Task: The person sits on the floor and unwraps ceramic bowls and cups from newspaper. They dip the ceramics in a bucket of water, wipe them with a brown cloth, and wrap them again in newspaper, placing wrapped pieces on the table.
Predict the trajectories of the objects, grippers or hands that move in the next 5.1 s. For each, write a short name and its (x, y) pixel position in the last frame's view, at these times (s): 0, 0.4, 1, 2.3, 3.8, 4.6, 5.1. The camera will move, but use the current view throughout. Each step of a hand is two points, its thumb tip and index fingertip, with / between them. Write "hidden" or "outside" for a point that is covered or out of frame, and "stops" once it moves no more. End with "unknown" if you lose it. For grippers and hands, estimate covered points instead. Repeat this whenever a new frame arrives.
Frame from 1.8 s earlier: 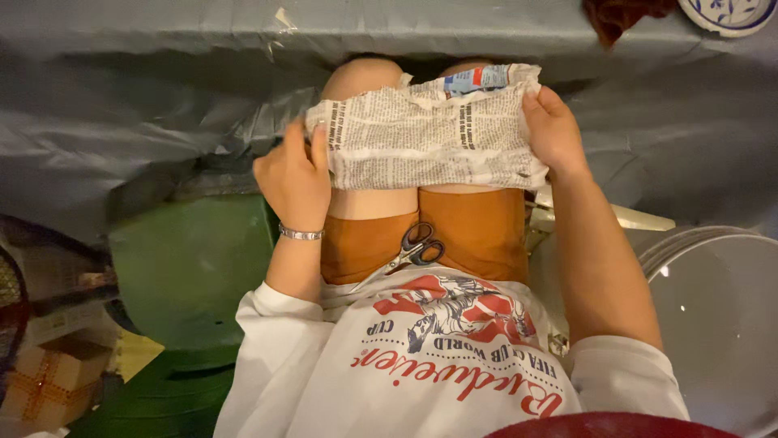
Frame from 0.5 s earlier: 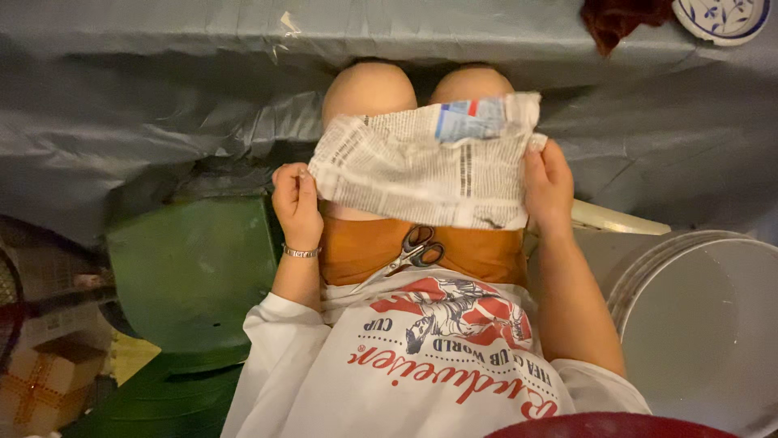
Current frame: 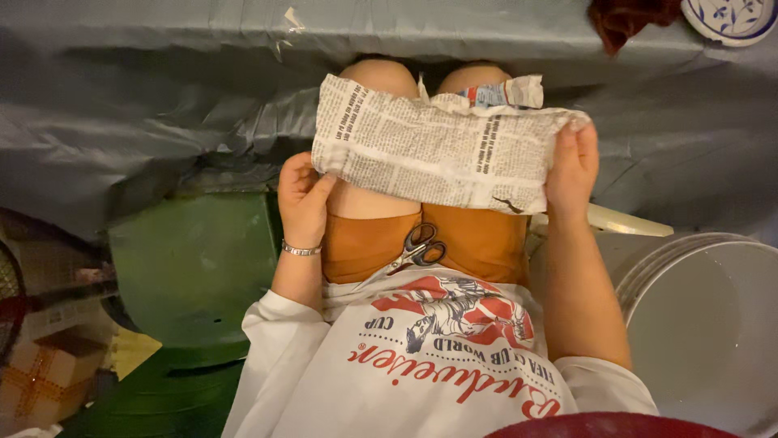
torn newspaper sheet: (438, 148) (438, 189) (427, 180) (455, 140) (493, 139) (483, 139) (490, 140)
left hand: (331, 176)/(318, 157) (332, 191)/(330, 183) (363, 206)/(356, 185) (423, 226)/(459, 195) (436, 157)/(427, 141) (467, 164)/(470, 113) (442, 215)/(472, 169)
right hand: (570, 129)/(561, 123) (584, 186)/(572, 184) (523, 159)/(521, 160) (471, 209)/(518, 166) (530, 167)/(527, 175) (483, 190)/(497, 138) (520, 198)/(507, 179)

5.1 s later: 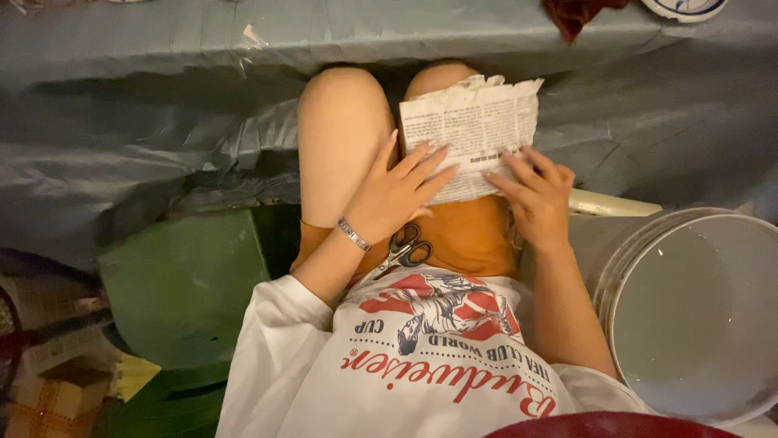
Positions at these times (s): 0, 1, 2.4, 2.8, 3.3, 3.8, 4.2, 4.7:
torn newspaper sheet: (469, 136) (457, 165) (453, 137) (475, 148) outside outside outside hidden
left hand: (428, 215)/(452, 166) (415, 217)/(446, 191) (465, 166)/(470, 111) (469, 193)/(479, 135) (489, 90)/(486, 48) outside outside outside
right hand: (505, 190)/(490, 173) (499, 210)/(486, 197) (488, 143)/(496, 107) (507, 166)/(513, 149) (656, 6)/outside outside outside outside

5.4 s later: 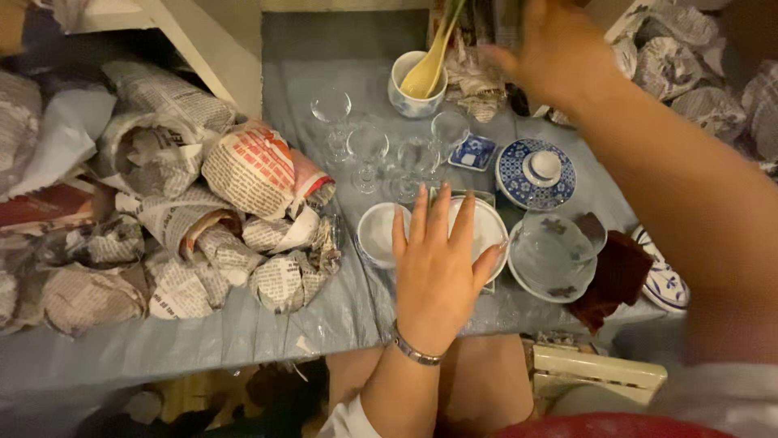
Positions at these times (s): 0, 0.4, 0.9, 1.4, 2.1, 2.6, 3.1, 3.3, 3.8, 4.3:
small blue-and-white floral plate: (663, 277) (663, 277) (617, 221) outside (610, 415) (581, 414) (592, 410) (587, 402) (583, 407) (611, 408)
left hand: (498, 248)/(466, 193) (475, 241)/(452, 195) (583, 355)/(607, 327) outside (625, 414)/(621, 365) (627, 378)/(603, 377) (612, 416)/(585, 395) (604, 421)/(579, 395) (621, 407)/(593, 390) (638, 374)/(604, 363)
right hand: (483, 53)/(538, 3) (666, 207)/(682, 165) (636, 224)/(673, 230) (734, 423)/(732, 419) (630, 402)/(621, 392) (636, 379)/(603, 361) (621, 387)/(606, 379) (619, 394)/(604, 390) (633, 390)/(612, 388) (678, 393)/(624, 369)

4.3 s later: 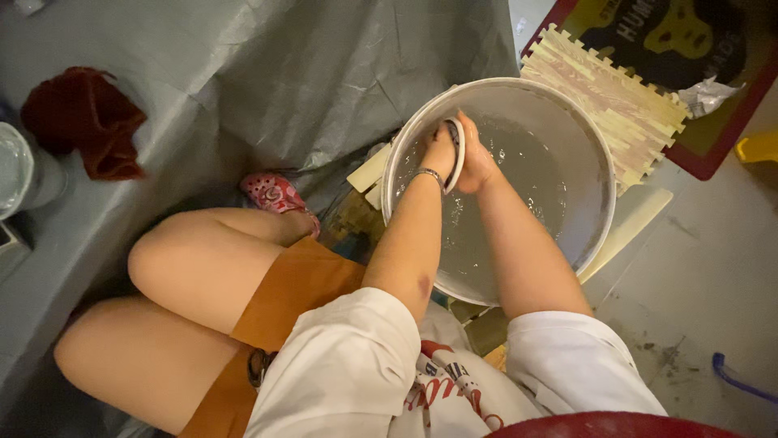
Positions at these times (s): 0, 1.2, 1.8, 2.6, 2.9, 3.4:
small blue-and-white floral plate: (455, 153) (461, 171) (465, 169) hidden hidden (455, 163)
left hand: (446, 108)/(439, 123) (456, 141)/(426, 153) (482, 144)/(474, 154) (465, 113)/(451, 148) (480, 121)/(455, 149) (456, 129)/(446, 129)
right hand: (459, 96)/(417, 120) (474, 117)/(447, 131) (478, 110)/(469, 131) (445, 115)/(419, 122) (451, 110)/(440, 114) (464, 121)/(468, 131)

